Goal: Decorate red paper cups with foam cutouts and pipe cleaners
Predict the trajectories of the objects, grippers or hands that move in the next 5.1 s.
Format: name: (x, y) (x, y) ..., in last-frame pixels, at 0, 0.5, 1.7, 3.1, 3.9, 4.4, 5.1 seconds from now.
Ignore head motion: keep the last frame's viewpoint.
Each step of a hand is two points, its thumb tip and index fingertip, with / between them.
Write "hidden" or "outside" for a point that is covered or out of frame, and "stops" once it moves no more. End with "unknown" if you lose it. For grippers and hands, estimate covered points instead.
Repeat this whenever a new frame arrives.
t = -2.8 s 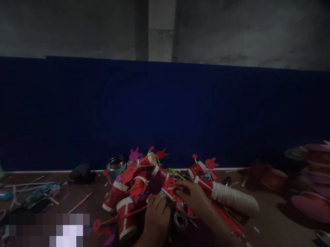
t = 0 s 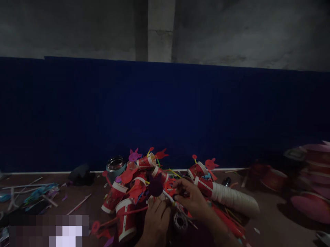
red paper cup with dark purple foam cutout: (158, 196) (154, 194) (155, 206) stops
small tape roll: (180, 222) (180, 222) (180, 222) (181, 213) (178, 220) stops
left hand: (169, 212)/(174, 207) (164, 205)/(167, 193) (176, 219)/(174, 198) (179, 224)/(181, 215) (174, 215)/(177, 219) (159, 194)/(158, 196) (163, 236)/(166, 238)
right hand: (177, 197)/(173, 189) (182, 186)/(176, 178) (193, 216)/(187, 214) (185, 219)/(180, 223) (180, 212)/(178, 228) unknown

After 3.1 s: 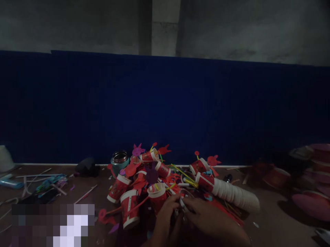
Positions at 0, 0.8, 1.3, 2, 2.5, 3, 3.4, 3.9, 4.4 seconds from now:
red paper cup with dark purple foam cutout: (157, 197) (157, 197) (157, 197) (157, 197) (159, 195) (178, 181) (172, 183) (168, 190) (168, 189)
small tape roll: (182, 205) (179, 212) stops
left hand: (180, 215)/(182, 207) (176, 206)/(178, 210) (162, 187)/(161, 188) (165, 225)/(167, 227) (170, 234)/(173, 236) (171, 233)/(173, 233) (170, 233)/(173, 235) (174, 240)/(179, 234) (144, 184)/(144, 182)
right hand: (186, 210)/(181, 214) (182, 204)/(180, 218) unknown

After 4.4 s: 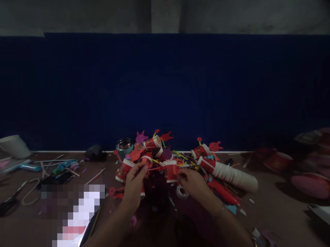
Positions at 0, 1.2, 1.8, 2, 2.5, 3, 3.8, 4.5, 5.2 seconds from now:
small purple foam piece: hidden hidden hidden hidden hidden (184, 192) (174, 189) stops
left hand: (147, 167)/(147, 166) (150, 176)/(150, 170) (173, 197)/(175, 198) (175, 198)/(177, 198) (176, 203)/(178, 205) (173, 192)/(173, 193) (168, 187)/(164, 183) (166, 187)/(164, 182) (168, 189)/(168, 192)
right hand: (178, 177)/(177, 179) (166, 216)/(162, 210) (200, 199)/(197, 201) (200, 199)/(198, 201) (200, 204)/(200, 210) (185, 189)/(186, 199) (172, 188)/(173, 198) (175, 184)/(174, 193) (173, 186)/(174, 195)

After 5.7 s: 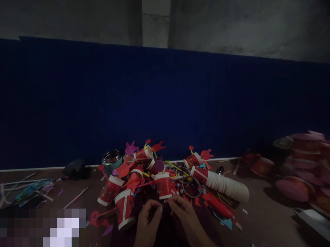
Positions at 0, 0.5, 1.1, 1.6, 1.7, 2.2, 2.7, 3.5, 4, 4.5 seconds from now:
left hand: (161, 207)/(161, 209) (162, 211)/(160, 202) (163, 213)/(161, 204) (163, 216)/(161, 205) (163, 217)/(160, 205) (164, 210)/(160, 204) (166, 209)/(165, 209) (162, 205)/(162, 213) (163, 209)/(164, 212) (162, 210)/(164, 214)
right hand: (168, 200)/(168, 206) (166, 204)/(164, 202) (166, 207)/(162, 207) (165, 208)/(160, 210) (165, 210)/(159, 211) (167, 207)/(160, 205) (167, 203)/(169, 211) (171, 209)/(163, 207) (169, 207)/(164, 209) (168, 208)/(164, 212)

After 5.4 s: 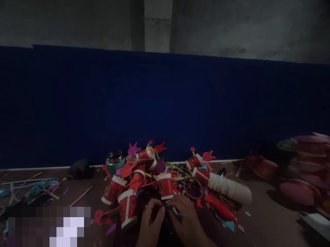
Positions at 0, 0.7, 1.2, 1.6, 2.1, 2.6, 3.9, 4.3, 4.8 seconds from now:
red paper cup with dark purple foam cutout: (166, 187) (165, 188) (169, 188) (170, 192) (170, 192) (170, 192) (169, 192) stops
small purple foam piece: hidden (167, 177) (173, 180) (169, 182) (165, 183) (164, 184) (164, 186) (164, 186) hidden
left hand: (164, 206)/(163, 209) (156, 196)/(155, 192) (151, 185)/(153, 183) (159, 185)/(158, 182) (160, 186)/(161, 184) (161, 186)/(161, 184) (163, 188)/(165, 184) (164, 190)/(165, 185) (160, 185)/(161, 191)
right hand: (171, 208)/(167, 210) (169, 178)/(166, 177) (175, 179)/(174, 182) (171, 181)/(169, 183) (168, 185)/(168, 186) (167, 185)/(167, 186) (166, 183)/(165, 187) (165, 184)/(165, 187) (173, 194)/(171, 197)

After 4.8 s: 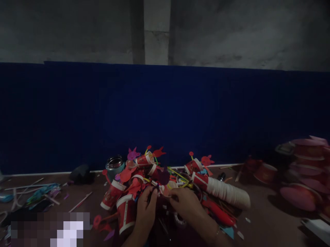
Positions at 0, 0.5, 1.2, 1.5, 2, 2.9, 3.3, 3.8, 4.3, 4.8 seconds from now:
red paper cup with dark purple foam cutout: (165, 196) (162, 196) (161, 200) (161, 208) (163, 209) (166, 211) (164, 208) (166, 210) stops
left hand: (158, 190)/(159, 196) (154, 186)/(154, 185) (152, 186)/(153, 186) (149, 186)/(151, 185) (152, 187)/(154, 188) (157, 190)/(159, 190) (155, 188)/(157, 187) (157, 189)/(158, 187) (159, 190)/(159, 194) (159, 189)/(160, 189)
right hand: (171, 199)/(169, 202) (164, 202)/(162, 209) (163, 206)/(160, 212) (169, 197)/(165, 195) (177, 189)/(177, 191) (172, 188)/(172, 193) (170, 188)/(168, 189) (170, 186)/(170, 192) (171, 187)/(172, 193) (170, 186)/(168, 190)

